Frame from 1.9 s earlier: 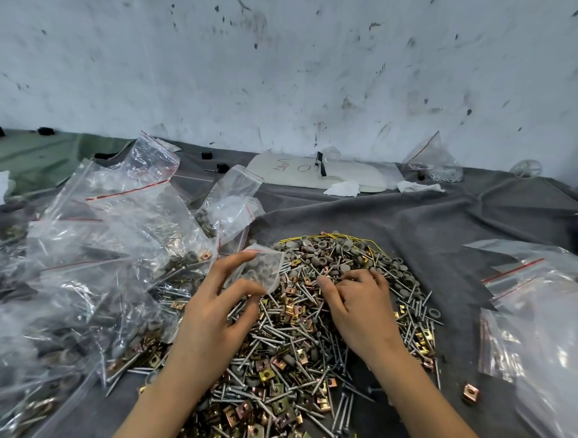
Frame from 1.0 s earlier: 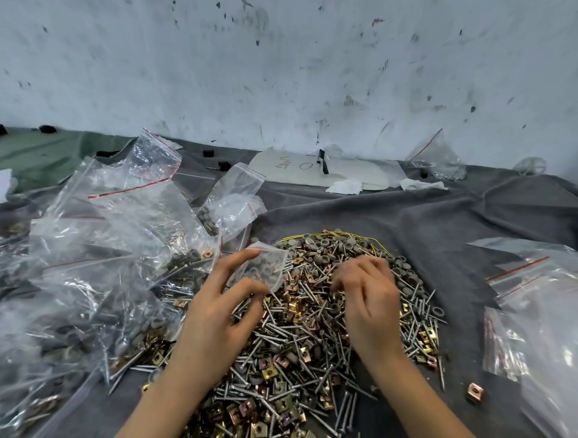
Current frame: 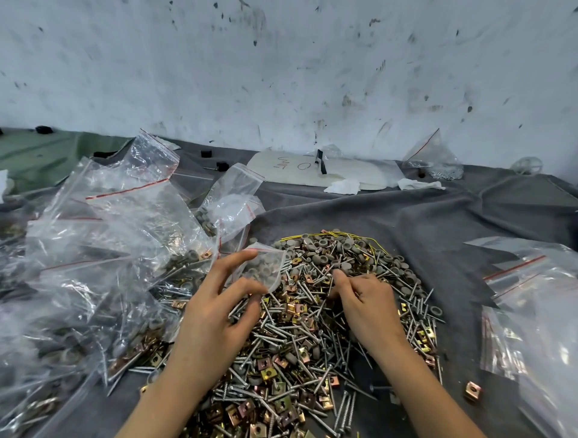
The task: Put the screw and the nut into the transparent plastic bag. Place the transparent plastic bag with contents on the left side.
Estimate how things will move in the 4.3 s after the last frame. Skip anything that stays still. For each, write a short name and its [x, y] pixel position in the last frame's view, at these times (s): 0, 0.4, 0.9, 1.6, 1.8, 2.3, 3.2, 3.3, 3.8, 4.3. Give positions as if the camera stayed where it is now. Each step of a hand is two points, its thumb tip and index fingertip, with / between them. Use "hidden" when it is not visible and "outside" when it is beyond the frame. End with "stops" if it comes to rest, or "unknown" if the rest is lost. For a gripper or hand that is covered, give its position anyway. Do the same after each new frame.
small clear zip bag: [262, 266] [262, 267] [263, 267] [267, 268] [275, 270] [299, 239] [313, 262] [310, 261] stops
left hand: [263, 298]/[265, 295] [264, 294]/[265, 295] [261, 299]/[265, 296] [265, 295]/[267, 293] [267, 291]/[272, 284] [276, 181]/[267, 137] [314, 213]/[310, 157] [311, 215]/[314, 163] [312, 210]/[302, 219] [307, 213]/[289, 224]
right hand: [336, 268]/[330, 301] [317, 281]/[320, 303] [332, 272]/[343, 322] [284, 294]/[272, 267] [287, 285]/[289, 250] [315, 191]/[317, 189] [305, 216]/[304, 208] [304, 214]/[304, 208] [300, 217]/[307, 220] [301, 218]/[310, 223]

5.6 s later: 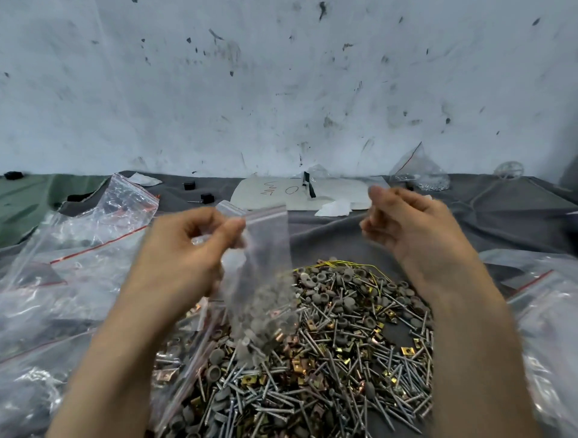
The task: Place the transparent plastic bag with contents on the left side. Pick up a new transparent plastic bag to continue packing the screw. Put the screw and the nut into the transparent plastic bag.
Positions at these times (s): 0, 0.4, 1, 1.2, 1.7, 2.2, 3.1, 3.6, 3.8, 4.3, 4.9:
small clear zip bag: [259, 280] [204, 211] stops
small clear zip bag with red stripe: hidden hidden [557, 287] [541, 270] [314, 265] [309, 264] [299, 273] [297, 256] [303, 272] [311, 305] [308, 311]

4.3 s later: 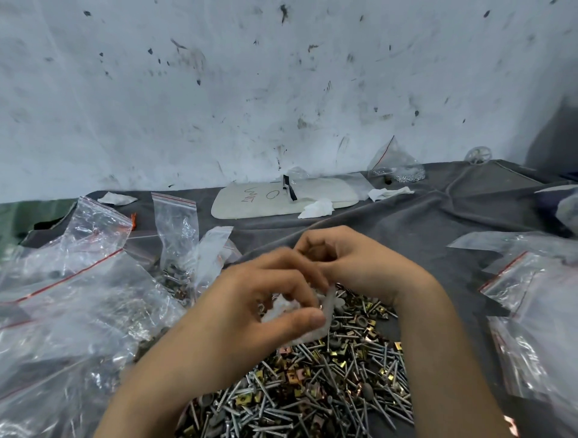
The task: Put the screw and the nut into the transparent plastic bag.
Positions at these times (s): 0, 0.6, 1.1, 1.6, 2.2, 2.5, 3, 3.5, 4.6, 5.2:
small clear zip bag with red stripe: [298, 314] [293, 323] [310, 327] [293, 296] [315, 313] [302, 317] [265, 289] [274, 296] [272, 294] [277, 297]
left hand: [332, 318]/[317, 324] [291, 288]/[290, 282] [295, 295]/[298, 297] [279, 251]/[280, 254] [292, 265]/[296, 271] [288, 261]/[296, 266] [237, 241]/[246, 243] [252, 250]/[262, 256] [253, 254]/[261, 260] [258, 258]/[267, 261]
right hand: [294, 272]/[293, 269] [336, 305]/[341, 298] [294, 234]/[290, 221] [321, 253]/[321, 257] [324, 280]/[326, 287] [313, 201]/[318, 192] [313, 297]/[309, 293] [292, 210]/[295, 198] [305, 240]/[306, 236] [288, 220]/[285, 212]

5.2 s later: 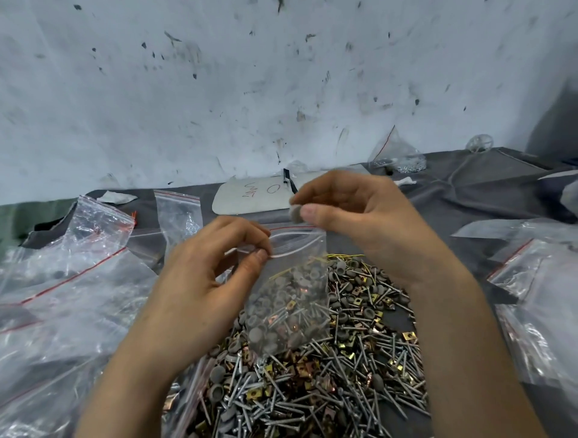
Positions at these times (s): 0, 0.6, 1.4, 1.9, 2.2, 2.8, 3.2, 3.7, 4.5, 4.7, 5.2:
small clear zip bag with red stripe: [287, 291] [279, 284] [278, 285] [278, 285] [276, 285] [279, 283] [279, 283] [282, 288] [282, 287] [282, 287] [287, 287]
left hand: [266, 252]/[275, 255] [252, 242]/[262, 244] [250, 246]/[264, 246] [250, 245]/[264, 247] [249, 246]/[262, 245] [252, 244]/[267, 249] [254, 244]/[267, 250] [259, 246]/[272, 252] [266, 246]/[273, 253] [264, 246]/[271, 255] [264, 248]/[279, 253]
right hand: [296, 212]/[292, 204] [322, 266]/[315, 268] [313, 289]/[303, 286] [305, 286]/[298, 288] [296, 220]/[300, 215] [310, 257]/[309, 264] [301, 283]/[316, 298] [289, 199]/[285, 221] [306, 297]/[320, 300] [306, 269]/[338, 279] [325, 166]/[276, 194]

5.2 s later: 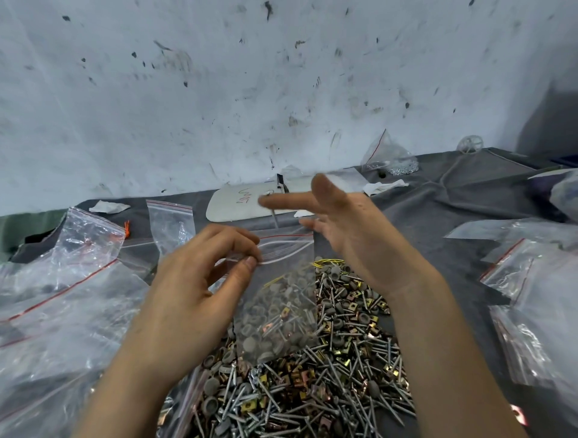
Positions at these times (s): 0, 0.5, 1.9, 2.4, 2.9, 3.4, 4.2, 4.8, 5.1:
right hand: [311, 175]/[265, 203] [313, 258]/[319, 283] [323, 177]/[287, 198] [319, 259]/[323, 288] [302, 282]/[319, 289] [296, 309]/[300, 306] [309, 209]/[316, 220] [328, 283]/[310, 291] [319, 275]/[314, 273]

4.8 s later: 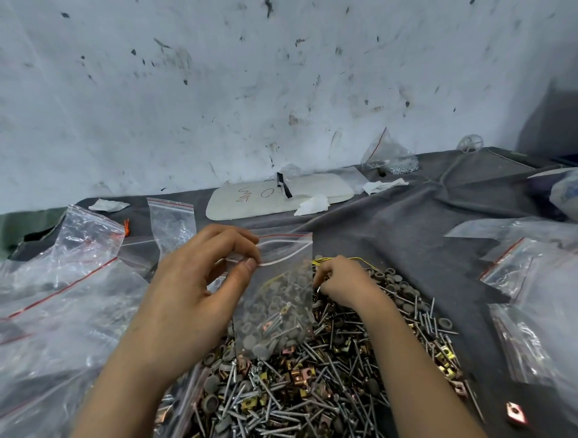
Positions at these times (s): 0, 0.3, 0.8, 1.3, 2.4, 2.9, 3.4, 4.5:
right hand: [328, 282]/[310, 289] [319, 273]/[314, 272] [292, 205]/[296, 193] [331, 273]/[322, 281] [313, 214]/[302, 222] [319, 204]/[312, 225] [314, 275]/[338, 287] [332, 216]/[333, 228]

